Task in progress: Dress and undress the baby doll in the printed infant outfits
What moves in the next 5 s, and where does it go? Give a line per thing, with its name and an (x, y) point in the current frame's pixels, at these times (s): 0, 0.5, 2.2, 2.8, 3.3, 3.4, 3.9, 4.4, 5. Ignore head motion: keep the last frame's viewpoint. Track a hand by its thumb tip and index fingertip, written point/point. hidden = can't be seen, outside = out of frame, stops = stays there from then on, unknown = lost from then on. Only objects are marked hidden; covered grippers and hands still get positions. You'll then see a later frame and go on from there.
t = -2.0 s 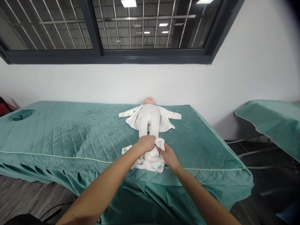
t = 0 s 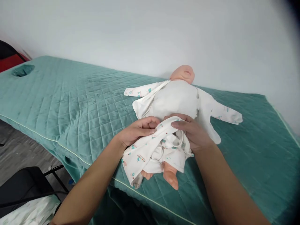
white printed baby pants: (156, 149) (162, 152) (157, 161) (166, 159) (163, 157) (165, 158) (164, 184) (155, 178) (157, 174)
left hand: (158, 131)/(161, 127) (153, 143)/(160, 124) (156, 135)/(158, 132) (157, 139)/(159, 133) (158, 136)/(159, 131) (160, 141)/(160, 136) (157, 193)/(155, 179) (142, 177)/(140, 176) (148, 181)/(146, 168)
right hand: (170, 125)/(172, 126) (174, 120)/(178, 123) (160, 148)/(155, 142) (167, 140)/(155, 132) (164, 148)/(153, 132) (163, 147)/(154, 132) (161, 157)/(161, 152) (160, 158)/(162, 160) (165, 154)/(161, 150)

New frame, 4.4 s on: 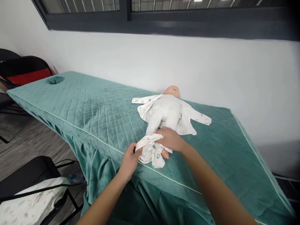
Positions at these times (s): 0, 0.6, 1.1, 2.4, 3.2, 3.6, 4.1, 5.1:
white printed baby pants: (152, 150) (154, 147) (152, 141) (155, 132) (156, 131) (157, 130) (158, 132) (158, 133)
left hand: (144, 146)/(142, 149) (148, 148)/(147, 143) (143, 131)/(145, 129) (148, 134)/(148, 139) (148, 127)/(147, 129) (146, 122)/(147, 121) (144, 125)/(146, 123) (146, 96)/(143, 100)
right hand: (156, 139)/(156, 141) (159, 136)/(156, 135) (156, 134)/(155, 133) (160, 122)/(159, 123) (160, 122)/(160, 125) (160, 120)/(159, 124) (171, 129)/(171, 124) (186, 116)/(189, 118)

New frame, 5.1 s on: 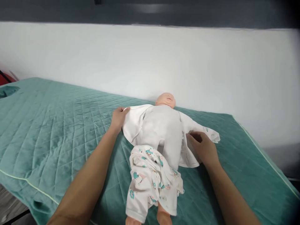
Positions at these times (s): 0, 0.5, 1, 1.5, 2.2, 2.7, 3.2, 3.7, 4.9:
white printed baby shirt: (188, 130) (191, 135) (192, 134) (195, 135) stops
left hand: (131, 109)/(128, 114) (123, 119)/(121, 121) (134, 132)/(133, 134) (142, 164)/(141, 161) (136, 146)/(140, 144) (138, 145)/(139, 144) (140, 151)/(137, 148) (140, 156)/(135, 151) (140, 146)/(134, 148)
right hand: (187, 134)/(190, 134) (197, 138)/(199, 134) (190, 149)/(188, 149) (161, 175)/(167, 173) (165, 172)/(170, 172) (178, 156)/(177, 164) (178, 160)/(177, 164) (169, 181)/(173, 180) (174, 164)/(173, 158)

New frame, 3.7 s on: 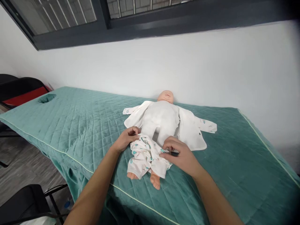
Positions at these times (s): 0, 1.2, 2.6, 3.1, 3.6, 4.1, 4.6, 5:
white printed baby pants: (149, 156) (151, 153) (155, 150) (154, 151) (153, 151) (153, 152) (154, 149) (155, 142)
left hand: (141, 137)/(137, 135) (140, 131)/(137, 133) (141, 131)/(140, 133) (142, 133)/(141, 134) (135, 141)/(141, 134) (140, 139)/(139, 136) (141, 131)/(140, 131) (146, 118)/(144, 118)
right hand: (160, 153)/(164, 153) (166, 143)/(167, 140) (178, 130)/(179, 136) (171, 136)/(173, 140) (169, 138)/(175, 140) (171, 136)/(176, 139) (172, 137)/(175, 140) (172, 123)/(179, 127)

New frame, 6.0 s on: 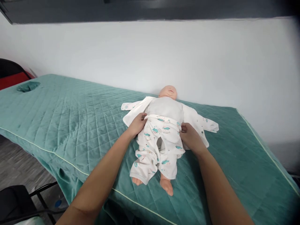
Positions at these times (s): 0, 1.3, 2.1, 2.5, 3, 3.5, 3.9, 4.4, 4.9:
left hand: (151, 119)/(150, 116) (152, 124)/(154, 116) (152, 122)/(153, 116) (153, 120)/(154, 115) (153, 119)/(155, 114) (146, 118)/(146, 114) (150, 119)/(151, 116) (153, 119)/(155, 119) (153, 109)/(152, 112)
right hand: (176, 132)/(178, 127) (174, 129)/(175, 126) (173, 129)/(177, 125) (171, 128)/(172, 124) (175, 127)/(174, 125) (179, 126)/(182, 123) (176, 127)/(180, 124) (174, 127)/(179, 130) (176, 116)/(181, 120)

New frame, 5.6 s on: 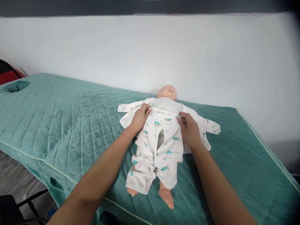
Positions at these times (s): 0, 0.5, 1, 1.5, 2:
white printed baby pants: (157, 147) (159, 145) (160, 144) (162, 139) (161, 139)
left hand: (150, 109)/(150, 110) (154, 104)/(153, 106) (155, 100)/(155, 103) (156, 100)/(158, 100) (152, 110)/(157, 102)
right hand: (177, 117)/(178, 118) (176, 108)/(176, 112) (177, 105)/(176, 110) (177, 102)/(178, 105) (182, 112)/(176, 108)

